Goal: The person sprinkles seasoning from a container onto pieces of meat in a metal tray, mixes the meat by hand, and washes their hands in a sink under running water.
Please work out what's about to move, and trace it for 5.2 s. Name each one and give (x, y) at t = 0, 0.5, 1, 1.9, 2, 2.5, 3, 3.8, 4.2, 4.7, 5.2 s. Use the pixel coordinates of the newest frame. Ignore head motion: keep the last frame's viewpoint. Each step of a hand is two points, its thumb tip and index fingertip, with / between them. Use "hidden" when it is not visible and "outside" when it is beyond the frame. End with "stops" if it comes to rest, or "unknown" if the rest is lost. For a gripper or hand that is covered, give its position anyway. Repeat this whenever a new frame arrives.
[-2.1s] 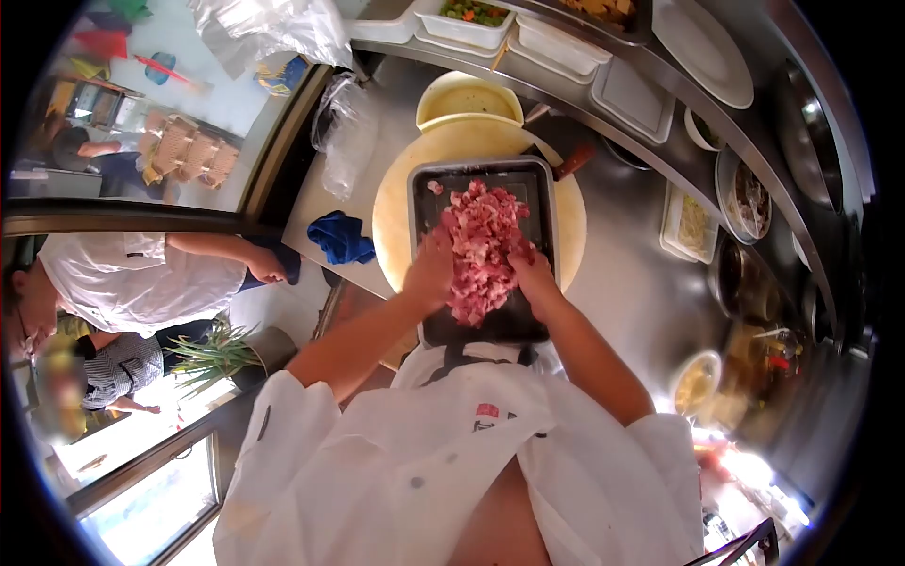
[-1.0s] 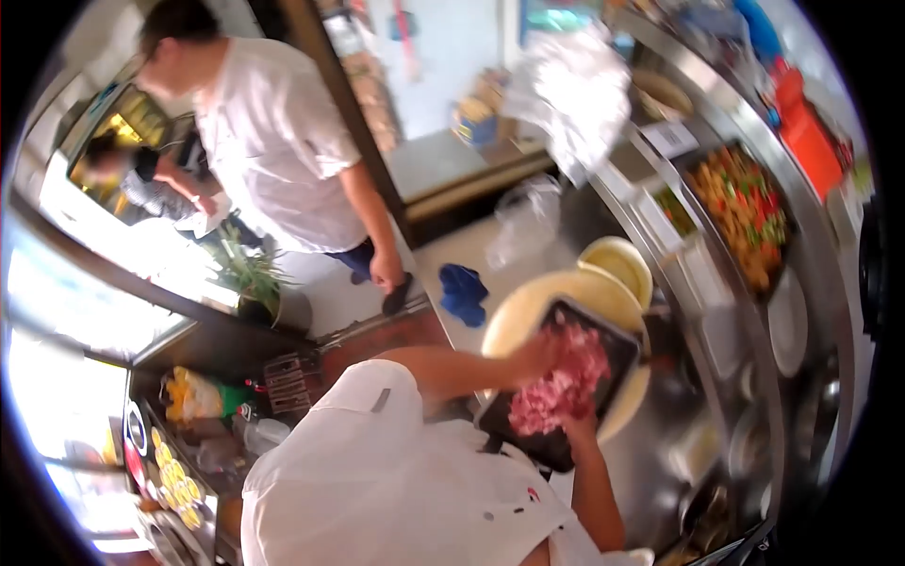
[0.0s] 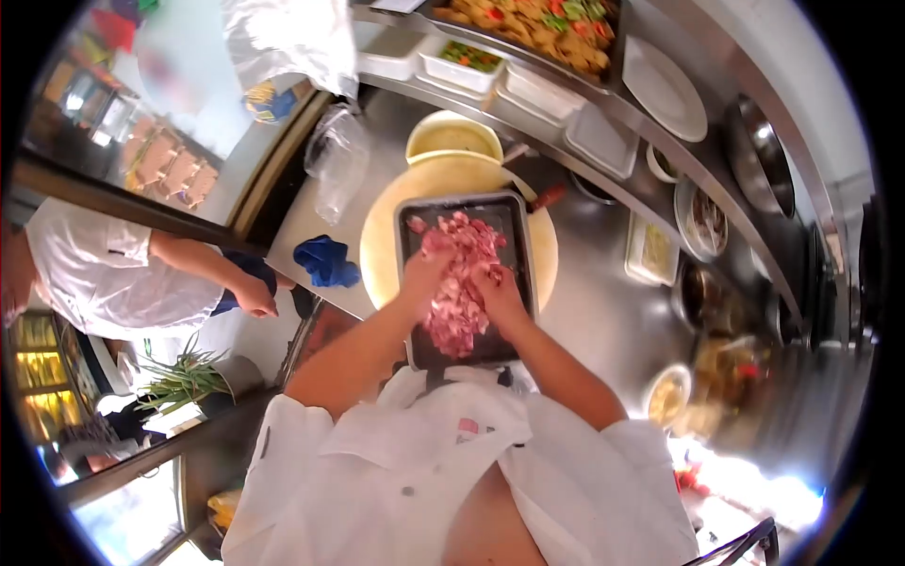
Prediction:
pile of raw meat pieces: (458, 279) (468, 272) (470, 281) (480, 277) (479, 284) (477, 290) (485, 280) (480, 276) (481, 288) (487, 279) (491, 298)
left hand: (451, 255)/(455, 247) (462, 284)/(464, 282) (459, 321)/(445, 292) (479, 364)/(489, 353) (506, 363)/(514, 351) (447, 347)/(442, 319) (474, 279)/(480, 289) (467, 258)/(459, 241) (496, 258)/(489, 234) (480, 251)/(486, 227) (525, 286)/(542, 265)
right hand: (480, 265)/(479, 267) (483, 274)/(454, 283) (501, 311)/(489, 312) (508, 290)/(494, 297) (512, 290)/(490, 306) (519, 304)/(498, 314) (503, 293)/(487, 293) (512, 261)/(503, 273) (513, 251)/(502, 269) (506, 285)/(505, 288) (539, 299)/(549, 289)

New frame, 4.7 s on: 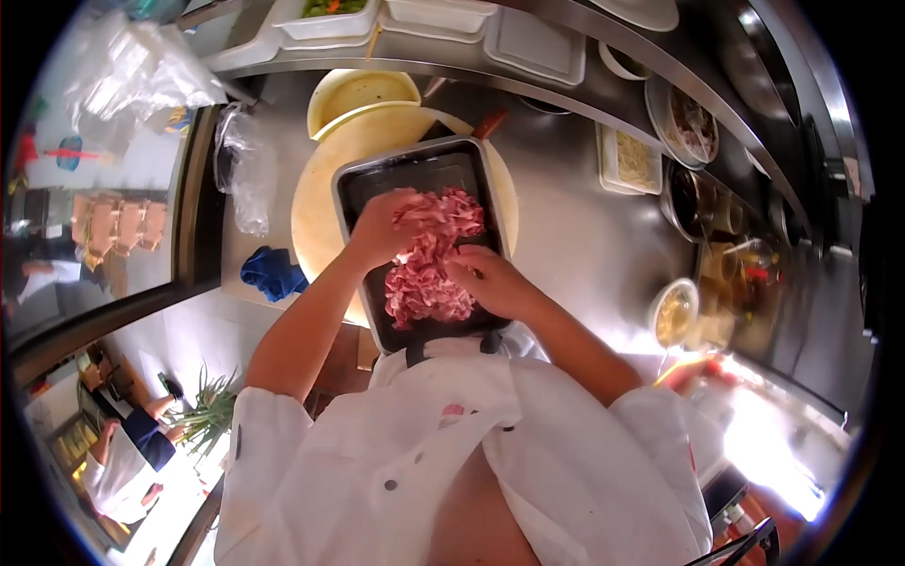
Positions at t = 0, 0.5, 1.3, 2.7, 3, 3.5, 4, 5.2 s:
pile of raw meat pieces: (431, 256) (447, 269) (434, 262) (427, 261) (424, 256) (416, 265) (423, 250) (419, 248)
left hand: (417, 223)/(416, 192) (483, 243)/(497, 214) (454, 186)/(470, 173) (436, 237)/(419, 197) (397, 240)/(362, 204) (402, 213)/(377, 181) (423, 248)/(405, 225) (380, 206)/(385, 204)
right hand: (451, 264)/(455, 262) (504, 252)/(514, 237) (500, 249)/(513, 227) (490, 241)/(499, 217) (453, 212)/(467, 184) (396, 212)/(400, 183) (432, 217)/(432, 205) (432, 187)/(423, 212)

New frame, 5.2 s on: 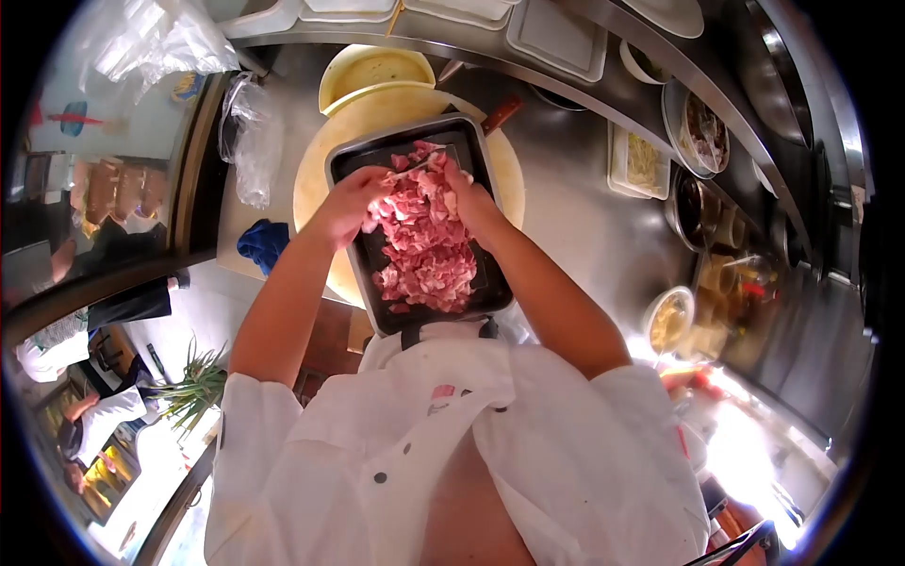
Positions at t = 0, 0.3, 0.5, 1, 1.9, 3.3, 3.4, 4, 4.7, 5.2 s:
pile of raw meat pieces: (423, 231) (426, 239) (423, 237) (423, 233) (427, 231) (418, 241) (421, 235) (434, 224) stops
left hand: (387, 184)/(392, 183) (410, 196)/(410, 185) (391, 178)/(405, 175) (401, 224)/(405, 210) (419, 246)/(422, 227) (375, 285)/(390, 280) (382, 276)/(403, 274) (428, 197)/(436, 188) (443, 156)/(452, 152) (418, 192)/(423, 179)
right hand: (441, 170)/(430, 195) (423, 190)/(415, 194) (417, 192)/(416, 199) (445, 210)/(430, 212) (448, 227)/(429, 224) (420, 198)/(422, 177) (416, 161)/(425, 158) (451, 279)/(449, 246) (463, 150)/(447, 167) (473, 177)/(447, 192)

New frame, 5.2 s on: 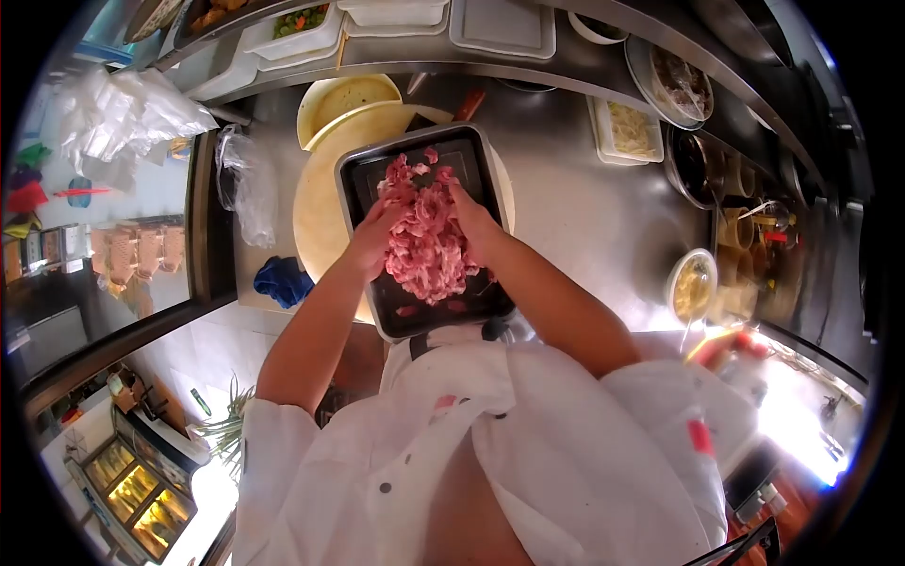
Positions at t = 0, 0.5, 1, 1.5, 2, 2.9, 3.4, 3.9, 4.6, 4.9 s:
pile of raw meat pieces: (427, 231) (424, 229) (427, 227) (425, 238) (431, 233) (431, 230) (431, 241) (430, 236) (387, 295) (423, 223)
left hand: (399, 207)/(404, 193) (394, 170)/(416, 170) (396, 230)/(399, 219) (399, 202)/(417, 202) (426, 255)/(426, 237) (428, 269)/(431, 254) (385, 295)/(397, 277) (414, 275)/(412, 249) (260, 297)/(271, 261) (415, 273)/(403, 241)
right hand: (450, 181)/(430, 200) (431, 199)/(430, 214) (457, 203)/(448, 211) (428, 243)/(418, 235) (449, 243)/(433, 248) (445, 249)/(425, 261) (473, 277)/(463, 268) (440, 282)/(443, 265) (403, 269)/(389, 216) (444, 234)/(439, 217)

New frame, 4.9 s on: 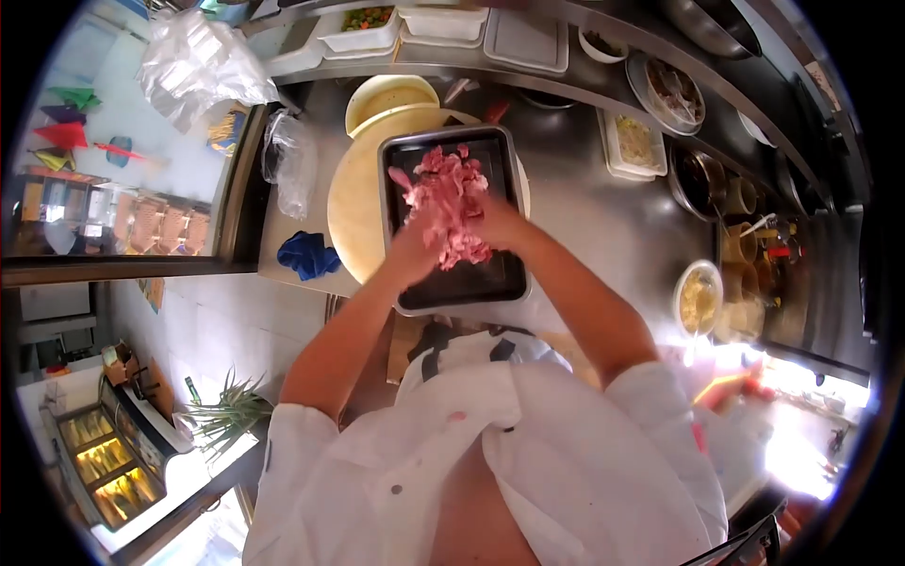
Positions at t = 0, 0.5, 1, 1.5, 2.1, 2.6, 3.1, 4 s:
dark rectangular metal tray: (454, 219) (454, 219) (453, 210) (428, 213) (431, 284) hidden hidden hidden
left hand: (437, 239)/(429, 209) (461, 242)/(467, 218) (450, 206)/(451, 167) (424, 264)/(440, 241) (433, 429)/(428, 424) (578, 504)/(580, 499) (586, 530)/(588, 524) outside
right hand: (466, 204)/(463, 190) (479, 253)/(469, 235) (486, 291)/(479, 279) (479, 178)/(470, 148) (445, 334)/(426, 324) (450, 513)/(440, 508) outside outside

